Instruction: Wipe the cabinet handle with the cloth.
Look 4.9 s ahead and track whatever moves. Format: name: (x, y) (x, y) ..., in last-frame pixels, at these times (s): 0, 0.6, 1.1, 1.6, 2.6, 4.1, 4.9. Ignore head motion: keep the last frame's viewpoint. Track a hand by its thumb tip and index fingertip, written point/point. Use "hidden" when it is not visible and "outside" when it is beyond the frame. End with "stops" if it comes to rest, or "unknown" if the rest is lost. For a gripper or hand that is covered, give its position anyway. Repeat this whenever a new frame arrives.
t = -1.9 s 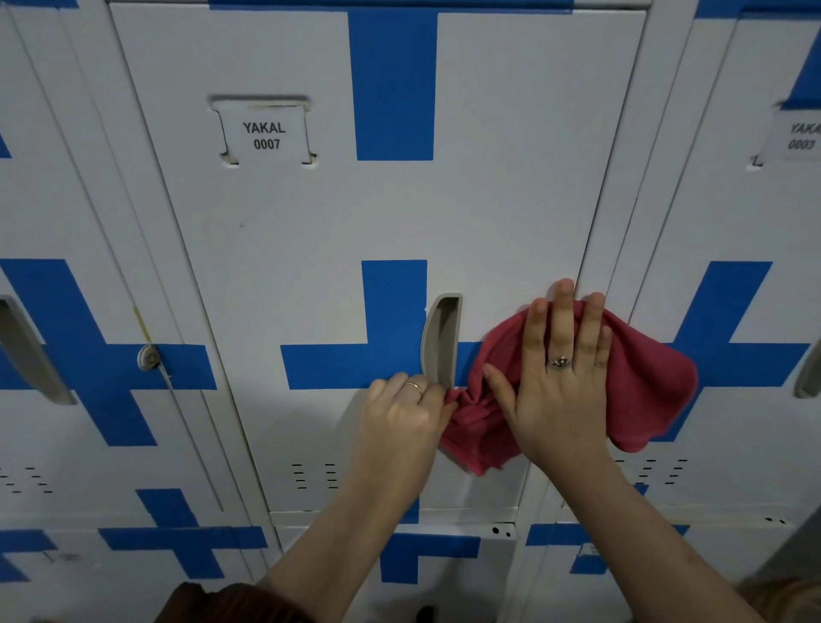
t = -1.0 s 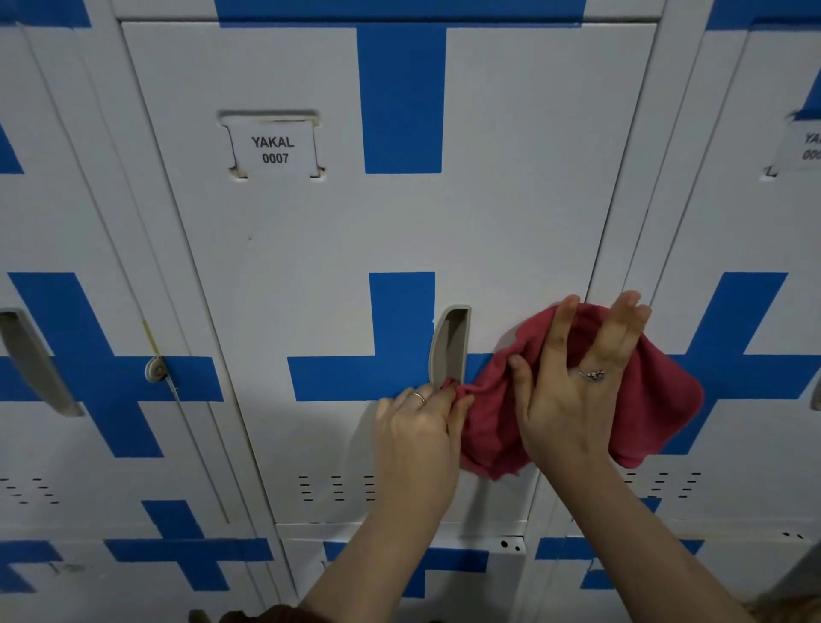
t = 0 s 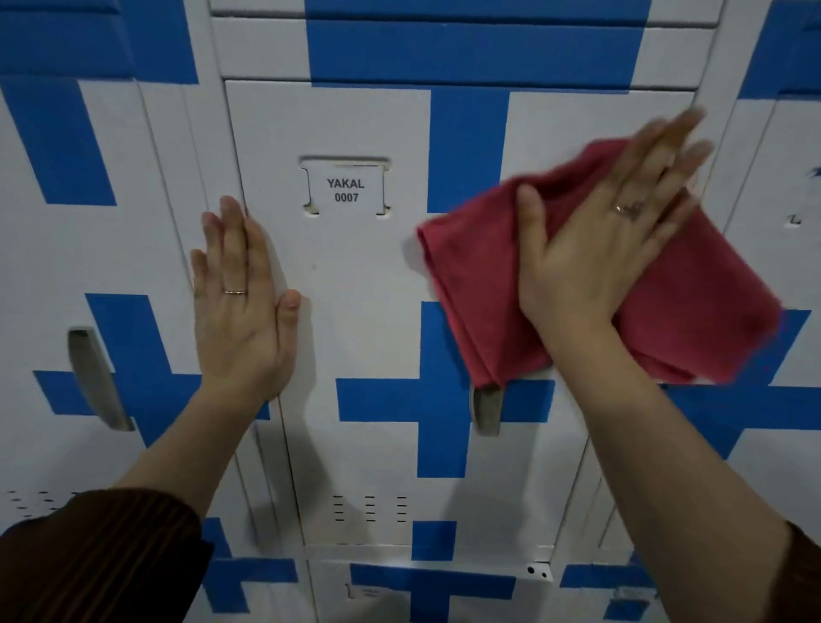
red cloth: (597, 270) (388, 327) (467, 396) (506, 507) (540, 349) (531, 379) (548, 352)
left hand: (286, 278)/(234, 211) (255, 267)/(225, 213) (255, 275)/(225, 214) stops
right hand: (522, 170)/(660, 127) (283, 297)/(362, 192) (379, 368)/(422, 276) (442, 470)/(529, 412) (456, 270)/(561, 209) (471, 311)/(602, 269) (490, 280)/(626, 226)

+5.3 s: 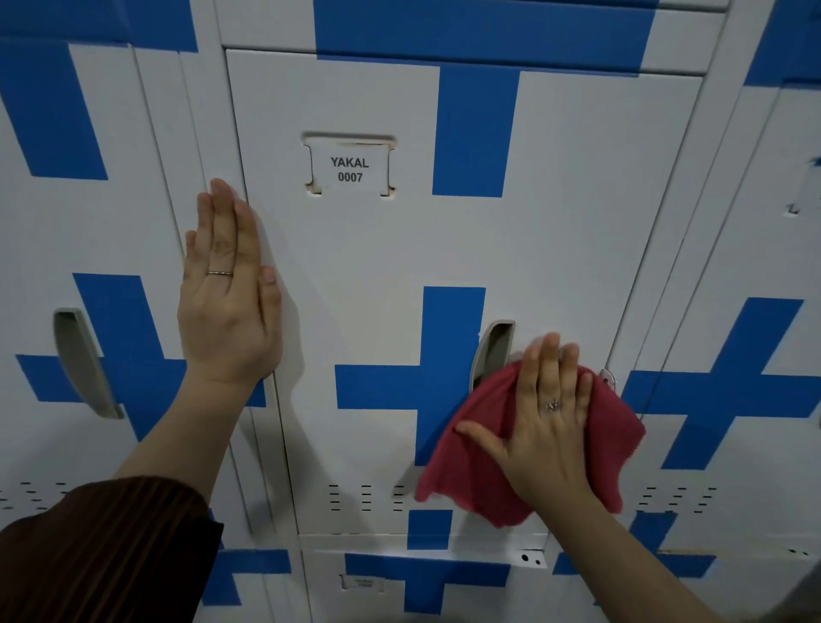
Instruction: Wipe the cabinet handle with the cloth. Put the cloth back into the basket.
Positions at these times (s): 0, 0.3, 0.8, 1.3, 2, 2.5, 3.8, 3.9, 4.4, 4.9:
red cloth: (532, 444) (546, 454) (548, 396) (555, 402) (557, 446) (529, 462) outside outside outside outside
left hand: (255, 257)/(224, 194) (255, 257)/(224, 194) (255, 256)/(221, 195) (256, 256)/(223, 194) (256, 255)/(226, 193) (307, 282)/(271, 220) outside outside outside outside
right hand: (461, 409)/(538, 331) (488, 404)/(560, 343) (512, 320)/(591, 275) (509, 335)/(594, 280) (491, 411)/(535, 335) (539, 404)/(545, 397) outside outside outside outside

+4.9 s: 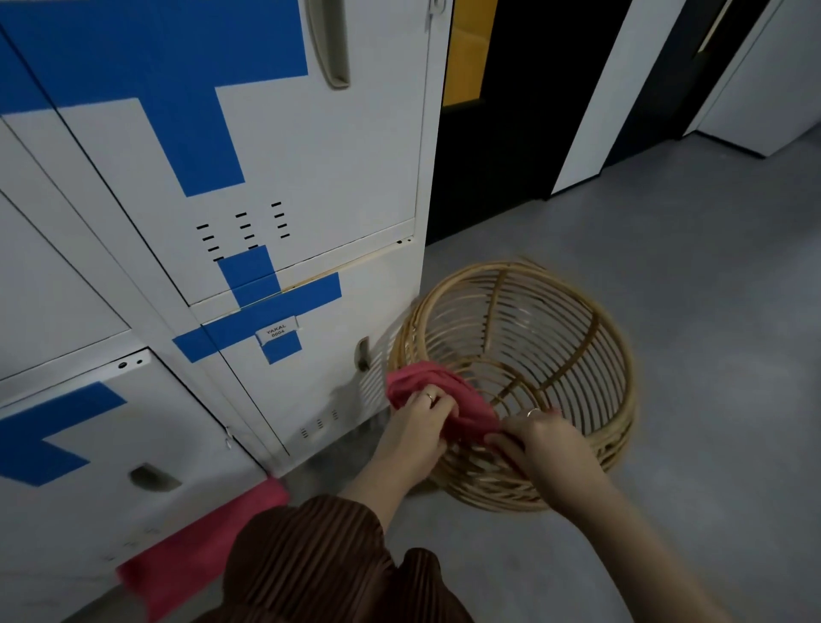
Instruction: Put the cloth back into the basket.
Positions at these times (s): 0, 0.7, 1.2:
red cloth: (454, 403) (466, 443) (484, 446)
left hand: (438, 431)/(453, 410) (417, 398)/(413, 360) (432, 361)/(428, 335)
right hand: (486, 432)/(494, 435) (516, 426)/(522, 424) (522, 396)/(530, 385)

